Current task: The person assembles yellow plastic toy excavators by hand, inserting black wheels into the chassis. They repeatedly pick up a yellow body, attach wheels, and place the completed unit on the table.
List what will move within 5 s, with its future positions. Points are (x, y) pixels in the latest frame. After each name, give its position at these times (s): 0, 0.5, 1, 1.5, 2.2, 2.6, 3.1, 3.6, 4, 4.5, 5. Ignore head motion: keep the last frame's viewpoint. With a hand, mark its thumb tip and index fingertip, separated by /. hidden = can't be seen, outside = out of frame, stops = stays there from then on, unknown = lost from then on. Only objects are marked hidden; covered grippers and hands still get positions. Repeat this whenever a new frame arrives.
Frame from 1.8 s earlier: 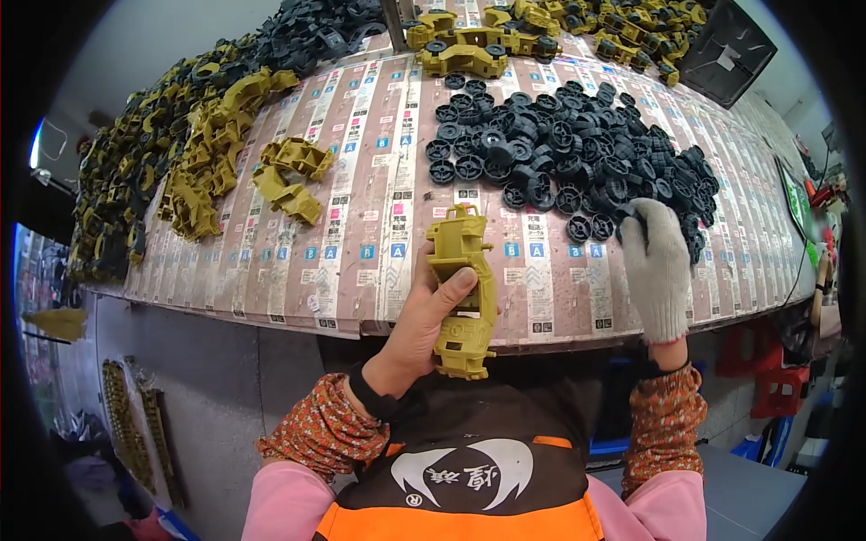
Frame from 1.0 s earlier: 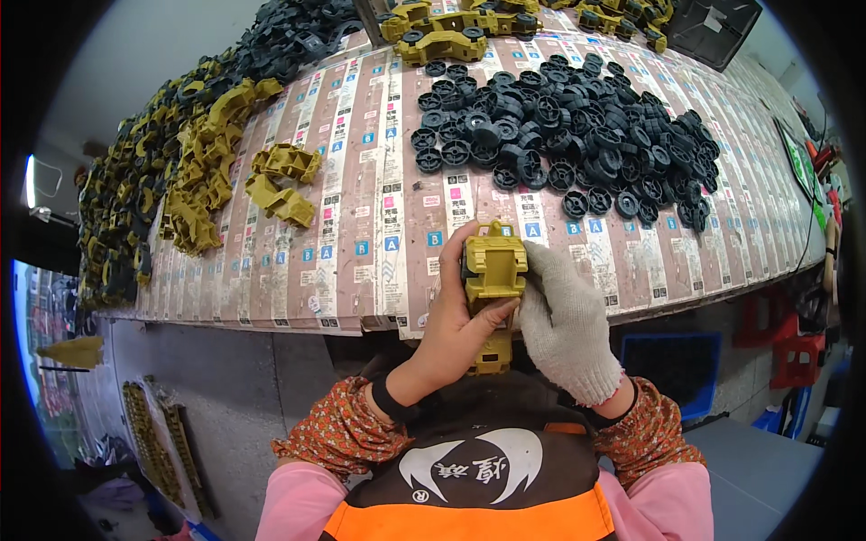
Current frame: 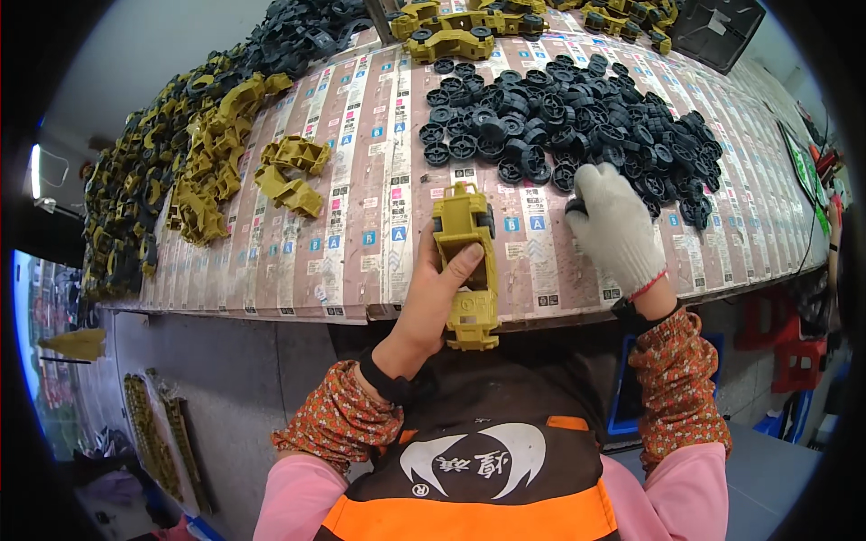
yellow toy chassis: (467, 266) (453, 253) (483, 274) (439, 123) hidden hidden hidden hidden hidden hidden hidden
yellow toy chassis: (295, 154) (295, 154) (295, 154) (295, 154) (315, 153) (348, 125) (410, 167) (381, 173) (408, 247) (455, 300) (478, 300)
black toy wheel: (484, 220) (462, 204) hidden hidden hidden hidden hidden hidden hidden hidden hidden
black toy wheel: (575, 207) (508, 293) hidden hidden hidden hidden hidden hidden hidden hidden hidden
black toy wheel: hidden hidden hidden hidden hidden hidden hidden (532, 212) (531, 226) (499, 246) (512, 255)
left hand: (474, 244)/(466, 221) (453, 231)/(449, 214) (501, 295)/(430, 221) (400, 199)/(366, 162) (310, 139)/(274, 133) (362, 163)/(353, 121) (424, 215)/(395, 147) (357, 183)/(395, 151) (399, 220)/(439, 210) (470, 278)/(460, 246) (499, 305)/(461, 238)
right hand: (576, 207)/(585, 193) (514, 307)/(512, 274) (515, 334)/(503, 297) (461, 157)/(474, 157) (477, 87)/(480, 77) (549, 149)/(537, 129) (553, 201)/(549, 192) (541, 221)/(541, 202) (529, 235)/(534, 214) (518, 251)/(498, 226) (519, 276)/(514, 252)

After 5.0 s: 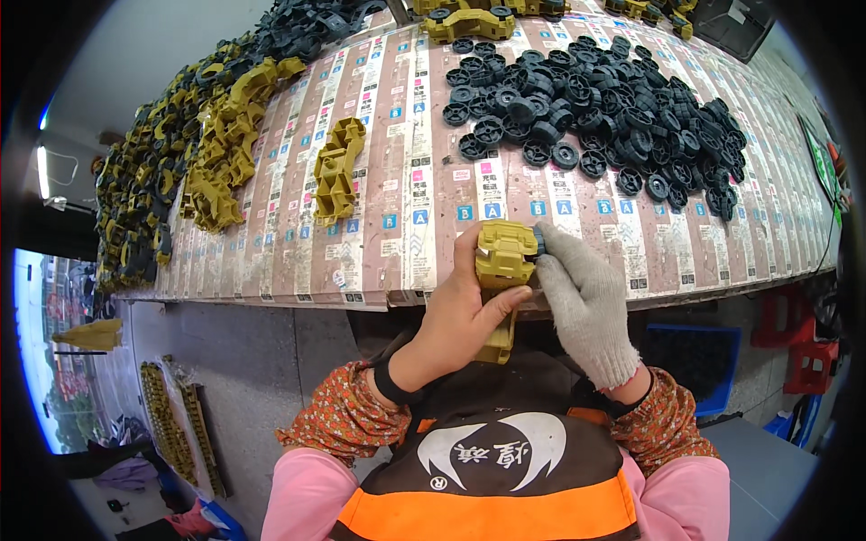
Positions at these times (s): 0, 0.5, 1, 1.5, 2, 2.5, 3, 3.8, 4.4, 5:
yellow toy chassis: (502, 287) (531, 295) (483, 257) (479, 249) (486, 251) (518, 276) (512, 243) (499, 277) (517, 279) (526, 260)
black toy wheel: (539, 241) (564, 266) (489, 190) (481, 183) (495, 184) (537, 217) (544, 194) (545, 224) (568, 227) (581, 293)
black toy wheel: (629, 181) (629, 181) (626, 183) (537, 281) (540, 281) hidden hidden (497, 324) (497, 319) (488, 285)
black toy wheel: (658, 187) (658, 187) (658, 187) (658, 187) (658, 187) (658, 187) (661, 181) (660, 192) (664, 206) (583, 220)
left hand: (524, 292)/(485, 222) (553, 305)/(528, 232) (490, 227)/(471, 203) (491, 227)/(457, 195) (508, 241)/(451, 191) (546, 302)/(490, 226) (521, 242)/(501, 199) (483, 258)/(500, 232) (475, 250)/(520, 241) (433, 219)/(507, 221)
right hand: (546, 263)/(541, 237) (588, 258)/(579, 240) (629, 181)/(640, 172) (539, 293)/(540, 263) (545, 303)/(540, 264) (548, 338)/(541, 286) (659, 186)/(664, 177) (659, 197)/(659, 174) (664, 215)/(666, 190) (584, 229)/(585, 207)

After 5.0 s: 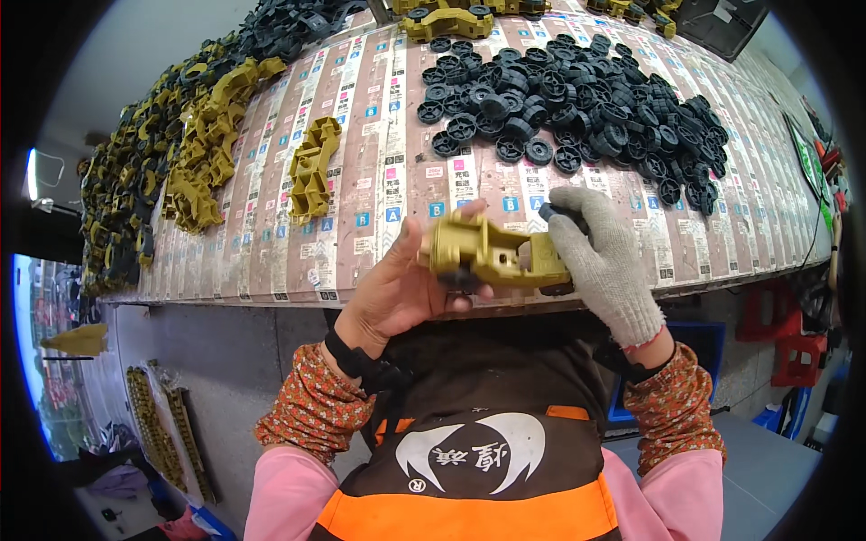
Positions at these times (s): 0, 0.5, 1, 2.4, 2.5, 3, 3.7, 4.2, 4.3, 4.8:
yellow toy chassis: (498, 256) (478, 270) (479, 288) (478, 297) (481, 294) (493, 278) (460, 266) (442, 252) (442, 253) (437, 249)
black toy wheel: (555, 288) (459, 331) (443, 350) hidden hidden hidden hidden hidden hidden hidden
black toy wheel: (459, 280) hidden hidden (463, 249) (464, 243) (455, 237) (420, 225) (390, 215) (391, 216) (394, 171)
black toy wheel: (555, 214) (533, 223) (519, 241) (512, 256) (512, 249) (505, 221) (463, 209) (441, 191) (442, 192) (449, 207)
black toy wheel: hidden hidden hidden hidden hidden (568, 194) (573, 203) (506, 285) (505, 287) hidden
left hand: (403, 215)/(480, 217) (427, 205)/(475, 205) (453, 226)/(485, 219) (496, 264)/(480, 222) (495, 257)/(480, 225) (483, 237)/(476, 214) (445, 228)/(447, 203) (443, 218)/(424, 189) (448, 222)/(413, 184) (465, 240)/(385, 179)
right hand: (557, 224)/(559, 202) (547, 230)/(527, 207) (536, 243)/(518, 222) (693, 202)/(703, 177) (663, 203)/(671, 173) (590, 207)/(578, 166) (577, 208)/(575, 187) (510, 297)/(509, 273) (507, 303)/(507, 277) (508, 323)/(497, 292)

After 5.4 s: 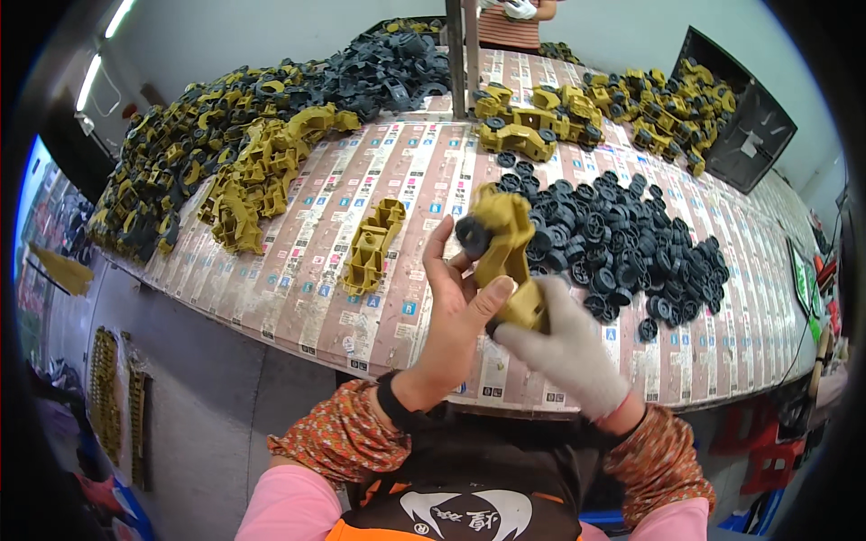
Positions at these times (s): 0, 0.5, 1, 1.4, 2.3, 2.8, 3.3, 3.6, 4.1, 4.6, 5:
yellow toy chassis: (506, 260) (545, 103) hidden hidden hidden hidden hidden hidden hidden hidden hidden
yellow toy chassis: (374, 245) (374, 245) (377, 245) (404, 270) (482, 390) (494, 398) (479, 380) (466, 367) (468, 356) (476, 358) (494, 373)
black toy wheel: (558, 323) (558, 323) (558, 323) (558, 326) (531, 342) (531, 373) (506, 334) (485, 314) (482, 299) (494, 310) (516, 317)
black toy wheel: (560, 335) (560, 335) (560, 335) (560, 335) (560, 335) (560, 335) (560, 335) (554, 336) (514, 389) (510, 394) hidden
left hand: (499, 281)/(446, 222) (358, 249)/(347, 220) (398, 249)/(370, 201) (384, 250)/(419, 245) (498, 363)/(491, 332) (514, 398)/(503, 340) (496, 358)/(489, 328) (473, 331)/(473, 318) (471, 321)/(470, 309) (494, 345)/(465, 293) (514, 386)/(472, 305)
right hand: (502, 326)/(526, 291) (560, 93)/(557, 97) (568, 244)/(566, 231) (567, 333)/(571, 310) (530, 352)/(535, 327) (536, 381)/(534, 361) (573, 331)/(578, 324) (552, 338)/(559, 321) (520, 394)/(507, 369) (514, 417)/(505, 388) (514, 432)/(507, 394)

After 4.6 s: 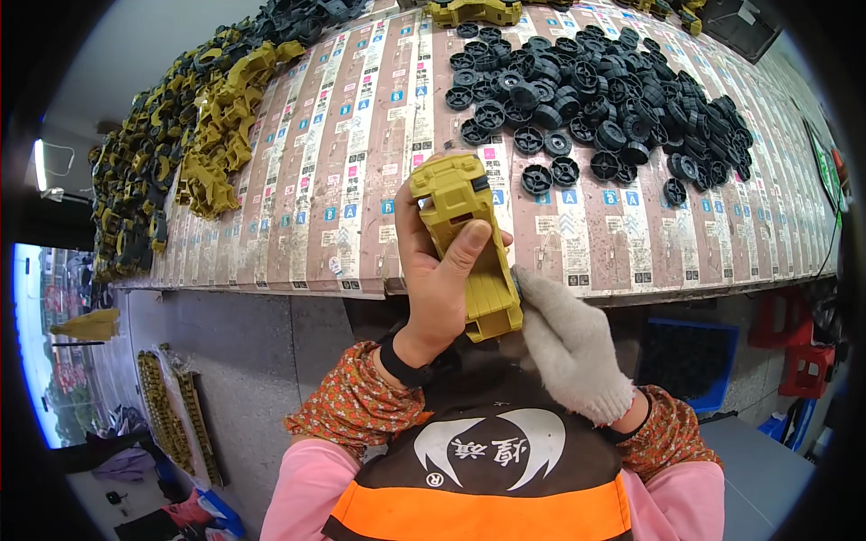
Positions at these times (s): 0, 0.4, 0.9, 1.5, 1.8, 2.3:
yellow toy chassis: (470, 245) (493, 259) (505, 302) (490, 233) (496, 243) (519, 270)
black toy wheel: (480, 183) (506, 183) hidden hidden hidden hidden
black toy wheel: (674, 192) (674, 192) (674, 192) (674, 192) (673, 188) (572, 218)
left hand: (487, 224)/(442, 169) (521, 273)/(447, 180) (538, 296)/(529, 201) (480, 200)/(496, 183) (495, 208)/(499, 185) (541, 254)/(514, 190)
right hand: (533, 312)/(518, 278) (537, 331)/(520, 284) (567, 283)/(551, 221) (685, 198)/(691, 203) (672, 186)/(685, 189) (572, 232)/(571, 208)

